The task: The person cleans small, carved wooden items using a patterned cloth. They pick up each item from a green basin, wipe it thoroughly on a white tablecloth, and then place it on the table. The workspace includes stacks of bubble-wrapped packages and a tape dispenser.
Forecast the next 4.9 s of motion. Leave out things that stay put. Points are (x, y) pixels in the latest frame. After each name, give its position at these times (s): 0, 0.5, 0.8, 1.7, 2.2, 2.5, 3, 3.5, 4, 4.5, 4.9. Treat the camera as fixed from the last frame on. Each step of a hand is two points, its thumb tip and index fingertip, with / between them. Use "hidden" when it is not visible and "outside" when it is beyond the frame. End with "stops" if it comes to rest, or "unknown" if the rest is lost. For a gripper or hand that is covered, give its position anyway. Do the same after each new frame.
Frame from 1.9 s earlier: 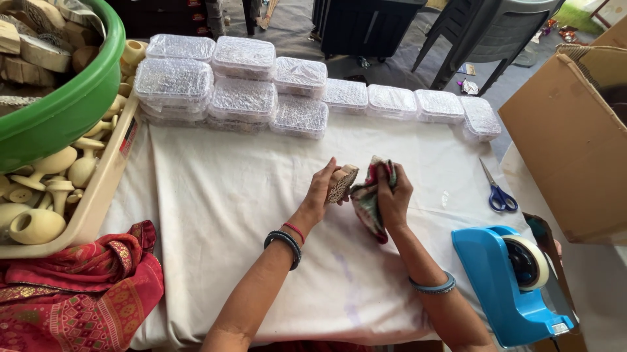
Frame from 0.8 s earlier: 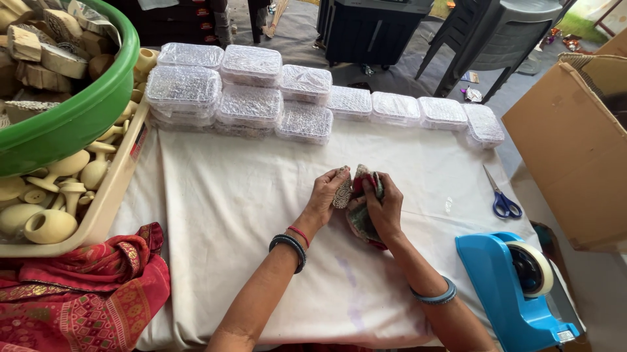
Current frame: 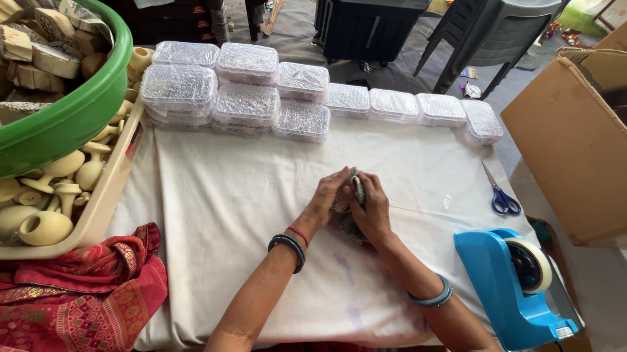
carved wooden printing block: (342, 196) (330, 182) (343, 193) (342, 192) (348, 196) (344, 198) (341, 196) (341, 192) (346, 197) stops
left hand: (344, 167)/(359, 173) (323, 158)/(340, 164) (341, 164)/(359, 172) (344, 165)/(360, 176) (350, 169)/(362, 181) (348, 169)/(360, 182) (346, 167)/(359, 182) (344, 166)/(359, 179) (351, 169)/(363, 182) stops
right hand: (345, 189)/(355, 174) (334, 201)/(342, 196) (356, 185)/(356, 174) (358, 189)/(361, 187) (362, 187)/(363, 185) (357, 188)/(359, 186) (353, 193)/(356, 191) (358, 193)/(359, 187) stops

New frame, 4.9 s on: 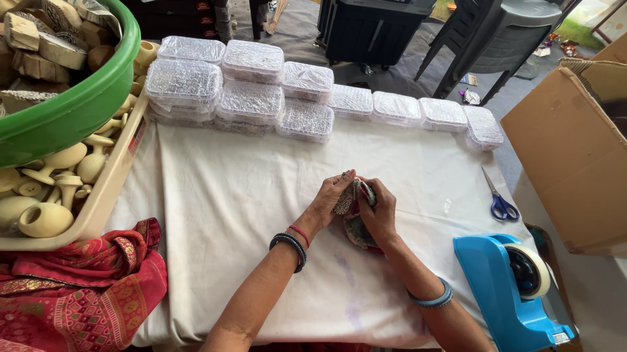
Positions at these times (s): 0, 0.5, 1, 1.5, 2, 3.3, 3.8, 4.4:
carved wooden printing block: (345, 198) (346, 201) (331, 184) (340, 175) (349, 175) (341, 194) (339, 194) (347, 183)
red and green patterned rag: (358, 218) (358, 218) (347, 219) (355, 214) (363, 207) (355, 203) (354, 211) (343, 215)
left hand: (352, 171)/(361, 182) (354, 172)/(363, 186) (323, 160)/(342, 167) (328, 164)/(334, 163) (359, 183)/(345, 165) (339, 169)/(355, 168) (340, 171)/(355, 173) (340, 172)/(351, 175)
right hand: (358, 190)/(360, 185) (362, 190)/(363, 184) (347, 203)/(344, 185) (347, 187)/(353, 167) (370, 176)/(366, 168) (360, 191)/(359, 177) (354, 200)/(353, 186) (344, 213)/(342, 194)

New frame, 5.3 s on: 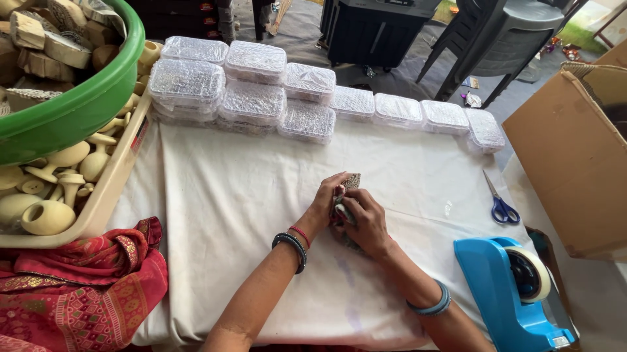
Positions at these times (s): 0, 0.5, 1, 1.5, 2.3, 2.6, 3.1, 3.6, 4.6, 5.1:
carved wooden printing block: (350, 184) (351, 184) (350, 185) (346, 183) (341, 200) (343, 201) (345, 199) (353, 184) (348, 187) (343, 200)
red and green patterned rag: (342, 216) (350, 211) (348, 210) (341, 216) (358, 208) (358, 210) (367, 206) (348, 210) (352, 208) (362, 209)
left hand: (344, 174)/(349, 179) (348, 177)/(355, 182) (344, 173)/(354, 177) (340, 172)/(348, 175) (345, 175)/(360, 180) (348, 175)/(359, 183) (349, 174)/(362, 182) (347, 173)/(350, 182) (345, 175)/(356, 179) (348, 175)/(361, 180)
right hand: (345, 215)/(343, 196) (355, 205)/(355, 189) (352, 208)/(350, 188) (342, 219)/(341, 199) (360, 199)/(359, 184) (362, 199)/(361, 185) (367, 193)/(369, 180) (350, 209)/(348, 192) (357, 202)/(357, 187) (363, 197)/(365, 183)

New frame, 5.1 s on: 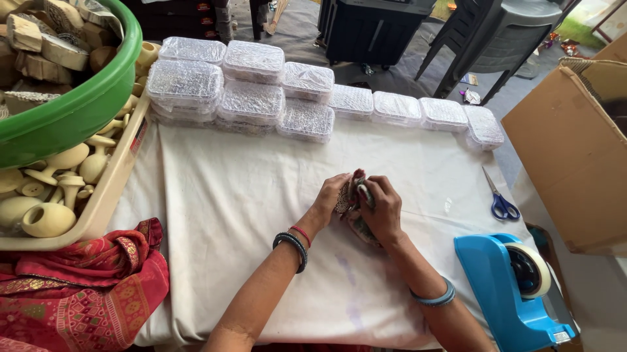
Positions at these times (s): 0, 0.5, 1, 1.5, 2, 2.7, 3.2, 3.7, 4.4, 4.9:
carved wooden printing block: (342, 198) (342, 197) (348, 183) (350, 184) (344, 194) (349, 184) (342, 197) stops
red and green patterned rag: (361, 207) (362, 206) (348, 208) (343, 213) (365, 205) (343, 212) (359, 206) stops
right hand: (362, 195)/(363, 181) (361, 196)/(361, 183) (350, 209)/(348, 191) (344, 214)/(343, 196) (366, 194)/(367, 181) (342, 214)/(341, 198) (360, 197)/(362, 184) (359, 194)/(361, 182) (361, 195)/(363, 182) (357, 199)/(358, 185)

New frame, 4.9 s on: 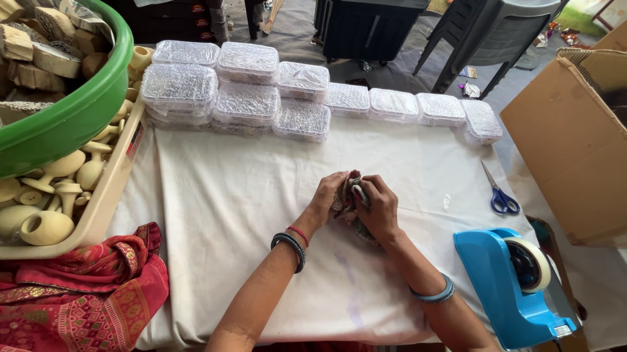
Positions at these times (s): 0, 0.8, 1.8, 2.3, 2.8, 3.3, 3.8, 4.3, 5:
carved wooden printing block: (339, 198) (346, 185) (339, 199) (338, 198) (339, 197) (339, 198) (340, 198) (343, 189) (330, 183)
red and green patterned rag: (357, 205) (346, 207) (356, 204) (356, 205) (353, 205) (359, 204) (356, 204) (368, 202) (345, 218)
left hand: (345, 172)/(355, 177) (345, 172)/(351, 178) (344, 172)/(356, 176) (344, 173)/(356, 176) (345, 173)/(356, 176) (346, 172)/(358, 176) (347, 173)/(355, 178) (346, 172)/(355, 175) (325, 165)/(336, 167)
right hand: (355, 198)/(356, 183) (348, 205)/(347, 189) (355, 197)/(356, 183) (353, 196)/(354, 183) (353, 199)/(354, 183) (357, 195)/(360, 181) (356, 194)/(359, 182) (369, 186)/(371, 175) (329, 206)/(343, 200)

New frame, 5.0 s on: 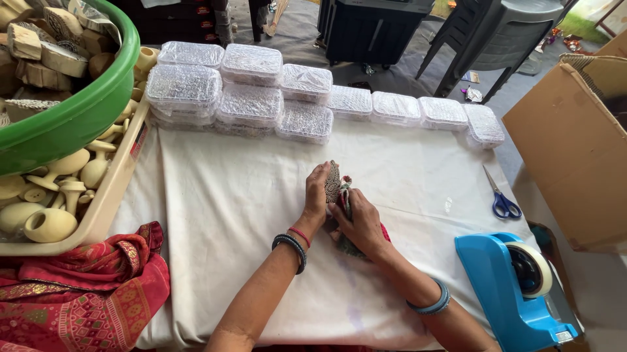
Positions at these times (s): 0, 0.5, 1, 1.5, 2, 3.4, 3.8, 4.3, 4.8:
carved wooden printing block: (332, 183) (340, 178) (363, 181) (364, 178) (354, 179) (348, 181) (347, 177) (354, 178) (345, 181)
red and green patterned rag: (346, 217) (359, 217) (372, 208) (368, 208) (357, 209) (355, 208) (345, 209) (355, 211) (360, 213)
left hand: (327, 165)/(338, 167) (334, 170)/(334, 169) (354, 176)/(364, 170) (358, 176)/(365, 166) (349, 171)/(359, 163) (345, 172)/(353, 164) (335, 165)/(348, 162) (341, 168)/(354, 166) (338, 166)/(353, 164)
right hand: (331, 205)/(344, 199) (351, 191)/(359, 177) (381, 174)/(380, 181) (374, 178)/(381, 165) (356, 192)/(359, 174) (355, 194)/(356, 177) (339, 214)/(336, 199) (352, 196)/(352, 182) (353, 194)/(354, 182)

